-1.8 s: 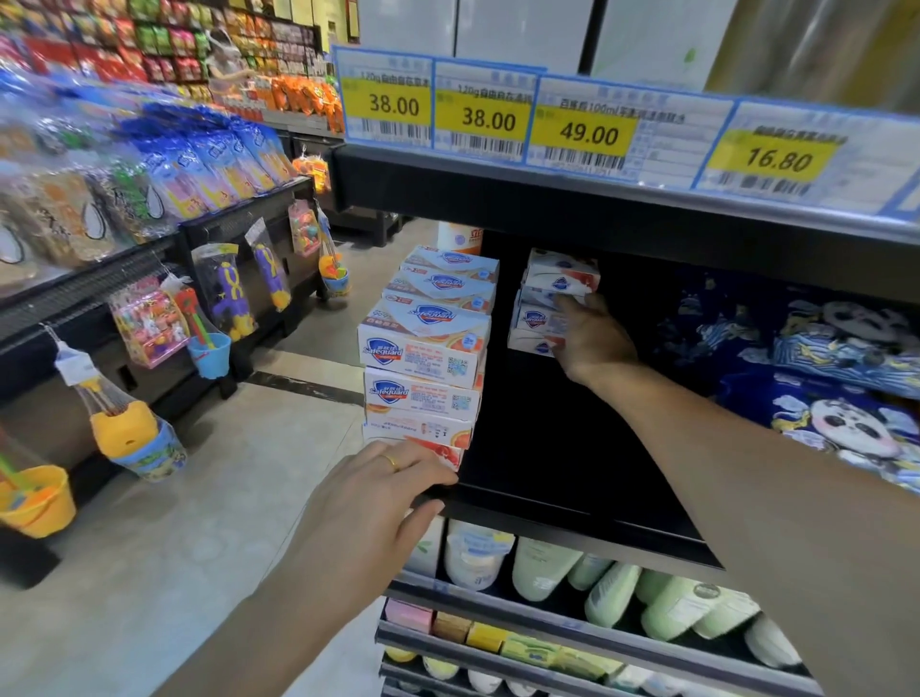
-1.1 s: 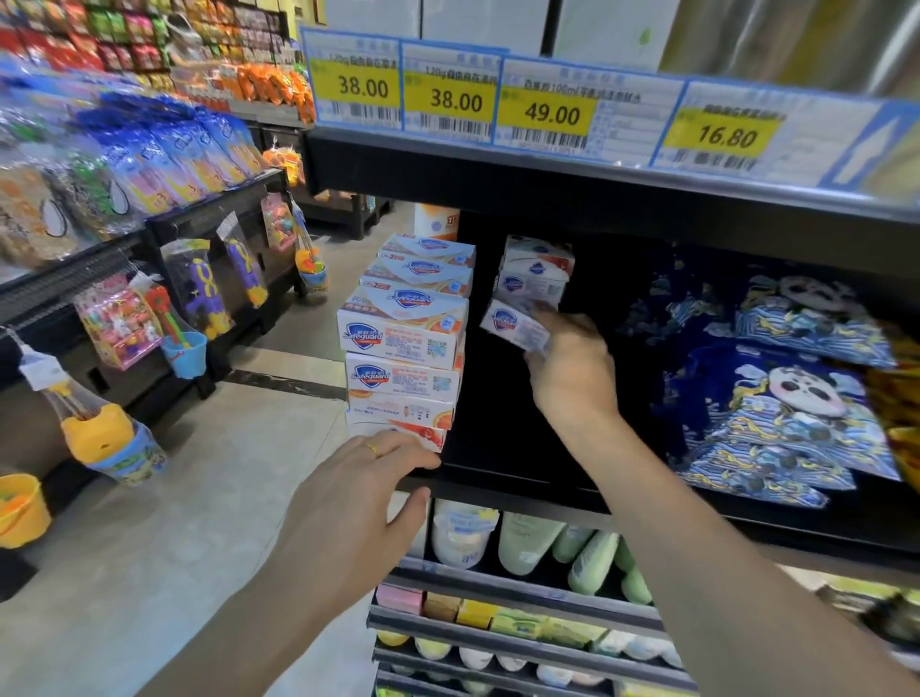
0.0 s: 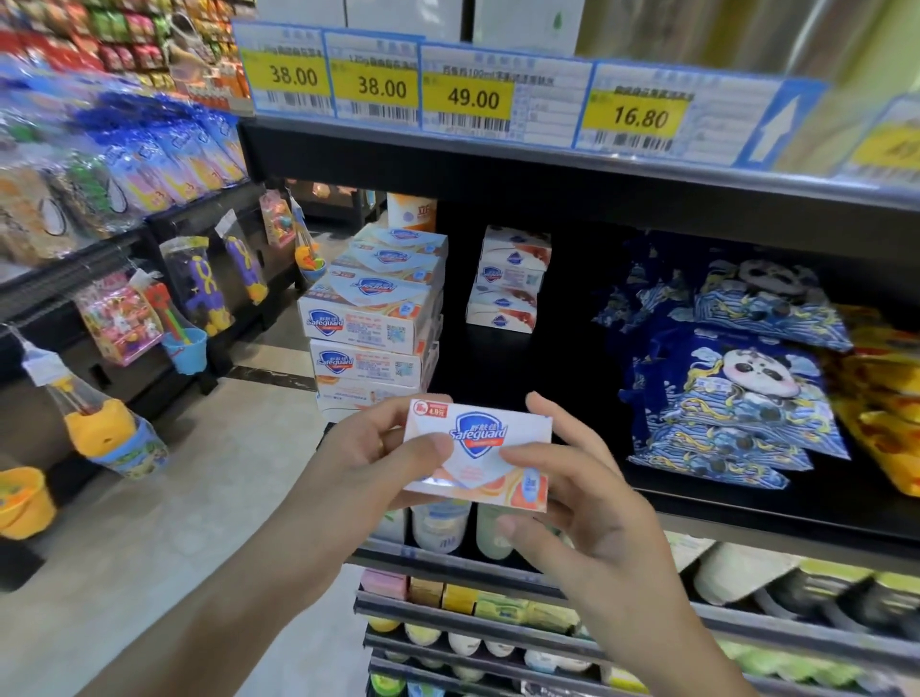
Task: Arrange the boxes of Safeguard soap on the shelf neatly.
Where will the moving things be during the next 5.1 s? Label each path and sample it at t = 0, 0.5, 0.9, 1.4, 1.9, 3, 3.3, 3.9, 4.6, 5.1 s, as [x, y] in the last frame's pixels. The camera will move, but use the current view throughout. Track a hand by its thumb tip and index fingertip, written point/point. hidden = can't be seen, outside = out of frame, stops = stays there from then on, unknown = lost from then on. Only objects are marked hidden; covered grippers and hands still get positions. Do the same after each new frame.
white and orange Safeguard soap box: [477, 453] [504, 443] [508, 446] [494, 422] [483, 422] [499, 438] [494, 440] [467, 406] [413, 243] [392, 233]
left hand: [442, 444]/[455, 415] [432, 469]/[449, 381] [464, 475]/[474, 403] [455, 443]/[462, 407] [446, 421]/[458, 421] [466, 466]/[465, 401] [465, 458]/[458, 408] [394, 366]/[427, 400] [394, 474]/[408, 442] [393, 472]/[403, 442]
right hand: [501, 524]/[502, 471] [533, 475]/[540, 438] [555, 441]/[549, 395] [519, 483]/[556, 376] [517, 494]/[500, 445] [551, 423]/[522, 424] [573, 419]/[546, 406] [498, 459]/[502, 402] [431, 244]/[444, 219] [478, 225]/[481, 228]

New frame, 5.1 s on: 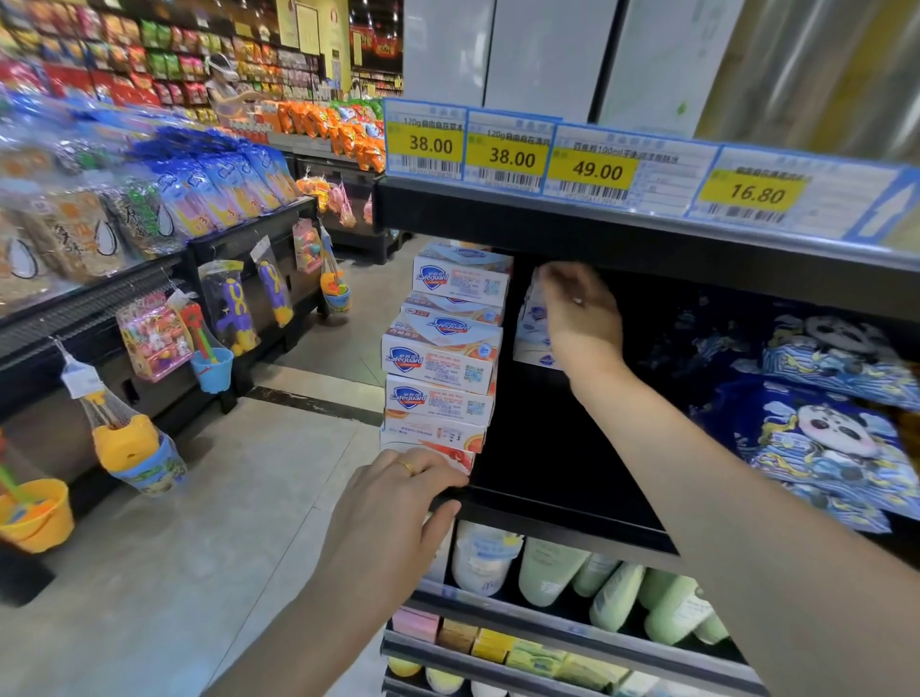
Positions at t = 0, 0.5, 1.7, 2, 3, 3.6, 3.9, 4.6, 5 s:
white and red Safeguard soap box: [533, 349] [540, 348] [570, 465] [569, 495] [605, 517] [583, 509] [567, 493] [572, 498] [580, 502]
left hand: [453, 511]/[465, 480] [455, 507]/[465, 477] [514, 469]/[510, 440] [538, 491]/[531, 452] [558, 545]/[579, 466] [554, 515]/[550, 473] [528, 478]/[535, 473] [477, 472]/[505, 447] [545, 522]/[537, 447]
right hand: [543, 272]/[544, 274] [543, 366]/[555, 325] [579, 519]/[600, 472] [593, 560]/[622, 503] [691, 518]/[633, 496] [621, 581]/[673, 462] [608, 576]/[614, 485] [618, 557]/[624, 480] [633, 529]/[611, 482]

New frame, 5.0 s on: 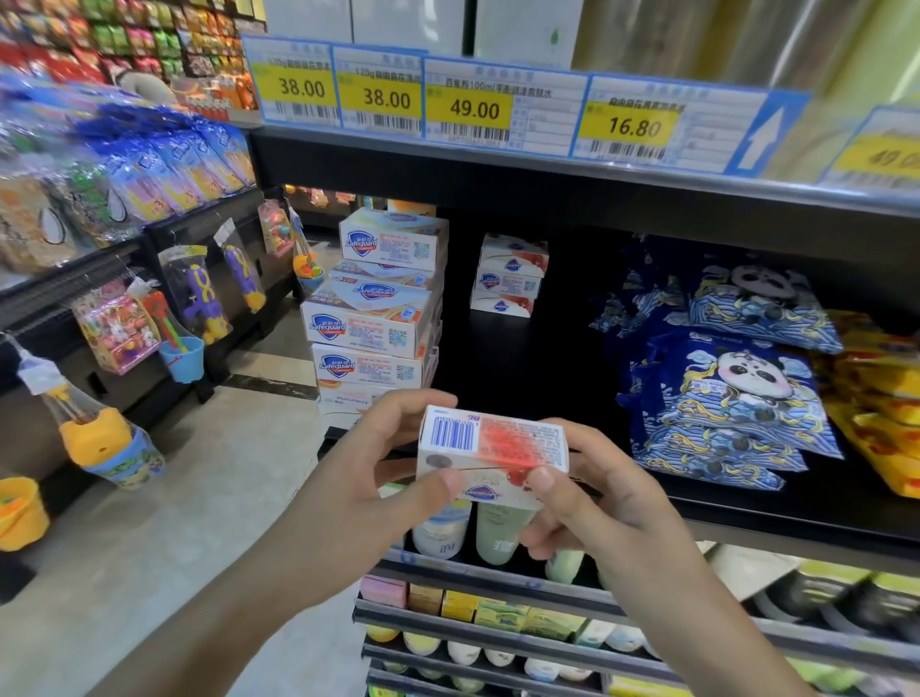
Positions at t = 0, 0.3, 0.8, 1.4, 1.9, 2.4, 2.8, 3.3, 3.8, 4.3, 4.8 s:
white and red Safeguard soap box: [492, 454] [490, 469] [478, 463] [493, 378] [475, 370] stops
white and red Safeguard soap box: [513, 254] [513, 254] [513, 254] [513, 254] [513, 254] [513, 254] [507, 253] [499, 254] [496, 254] [510, 264] [489, 405]
left hand: [461, 476]/[456, 405] [457, 471]/[455, 424] [445, 436]/[451, 433] [415, 474]/[426, 447] [397, 466]/[403, 436] [397, 456]/[397, 435] [399, 450]/[394, 433] [400, 449]/[392, 433] [400, 450]/[392, 432] [399, 457]/[394, 440] [428, 411]/[444, 396]
right hand: [540, 476]/[522, 433] [553, 465]/[523, 431] [493, 522]/[491, 443] [499, 403]/[516, 367] [493, 389]/[505, 340] [519, 307]/[534, 279] [502, 284]/[534, 238] [499, 291]/[525, 236] [500, 280]/[522, 240] [504, 280]/[543, 248] [495, 460]/[509, 397]

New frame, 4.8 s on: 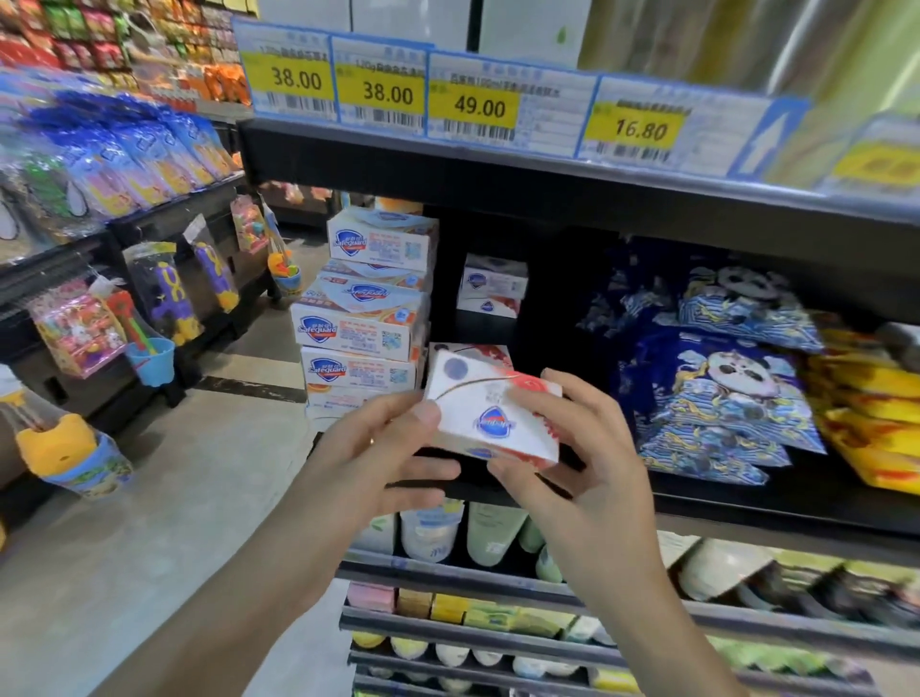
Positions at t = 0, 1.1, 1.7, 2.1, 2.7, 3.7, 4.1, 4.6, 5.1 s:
white and red Safeguard soap box: [492, 410] [525, 462] [500, 456] [491, 447] [514, 444] [495, 456] [482, 445] [494, 353] [476, 349]
left hand: [429, 416]/[441, 399] [478, 496]/[487, 420] [462, 454]/[463, 423] [453, 427]/[468, 442] [415, 489]/[443, 402] [453, 458]/[453, 431] [441, 430]/[443, 437] [409, 485]/[420, 450] [390, 479]/[397, 443]
right hand: [495, 464]/[509, 400] [572, 460]/[550, 435] [534, 504]/[577, 387] [530, 514]/[520, 449] [567, 481]/[554, 425] [521, 506]/[563, 398] [501, 501]/[504, 426] [504, 379]/[510, 331] [516, 291]/[519, 274]

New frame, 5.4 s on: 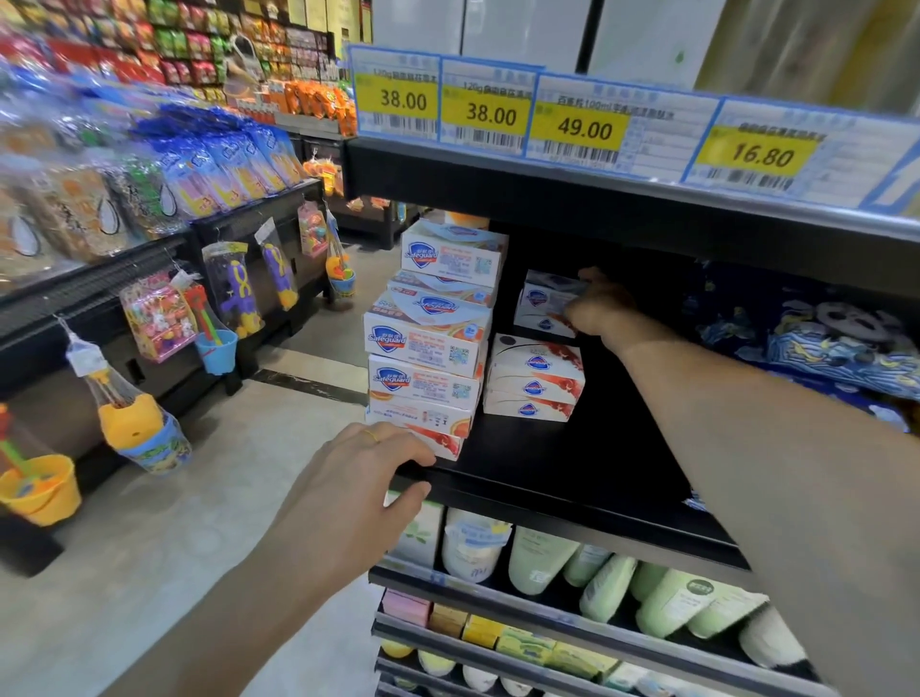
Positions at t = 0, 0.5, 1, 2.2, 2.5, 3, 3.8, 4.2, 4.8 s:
white and orange Safeguard soap box: [551, 295] [546, 296] [543, 293] [541, 496] [552, 499] [563, 499] [556, 476] [547, 461] [558, 454]
left hand: [426, 478]/[437, 451] [423, 480]/[433, 455] [422, 481]/[419, 471] [497, 483]/[498, 446] [504, 500]/[497, 448] [472, 524]/[499, 440] [511, 491]/[511, 447] [500, 455]/[510, 436] [470, 494]/[499, 408]
right hand: [554, 303]/[579, 276] [548, 314]/[566, 283] [543, 310]/[570, 278] [555, 565]/[583, 506] [575, 572]/[607, 505] [609, 545]/[617, 484] [589, 536]/[623, 423] [577, 533]/[576, 486] [603, 506]/[604, 443]

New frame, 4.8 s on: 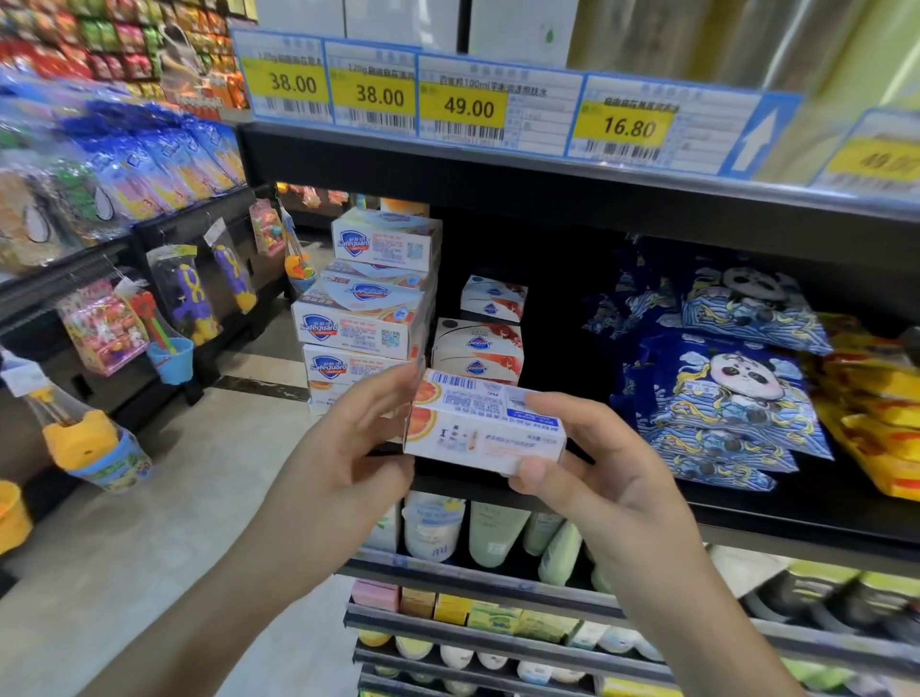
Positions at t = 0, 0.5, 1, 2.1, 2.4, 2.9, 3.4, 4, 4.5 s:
white and orange Safeguard soap box: [484, 424] [481, 435] [463, 430] [479, 413] [470, 410] stops
white and red Safeguard soap box: [493, 299] [493, 299] [493, 299] [493, 299] [493, 299] [486, 296] [484, 296] [495, 293] [520, 274]
left hand: [408, 470]/[430, 385] [446, 475]/[448, 405] [439, 458]/[435, 408] [407, 488]/[413, 450] [401, 483]/[403, 451] [388, 470]/[389, 444] [384, 467]/[378, 449] stops
right hand: [522, 467]/[524, 409] [530, 436]/[519, 402] [500, 495]/[540, 379] [500, 439]/[499, 403] [492, 430]/[499, 392] [502, 288]/[507, 279] [492, 319]/[506, 283] [503, 298]/[517, 283] [530, 284]/[547, 262]

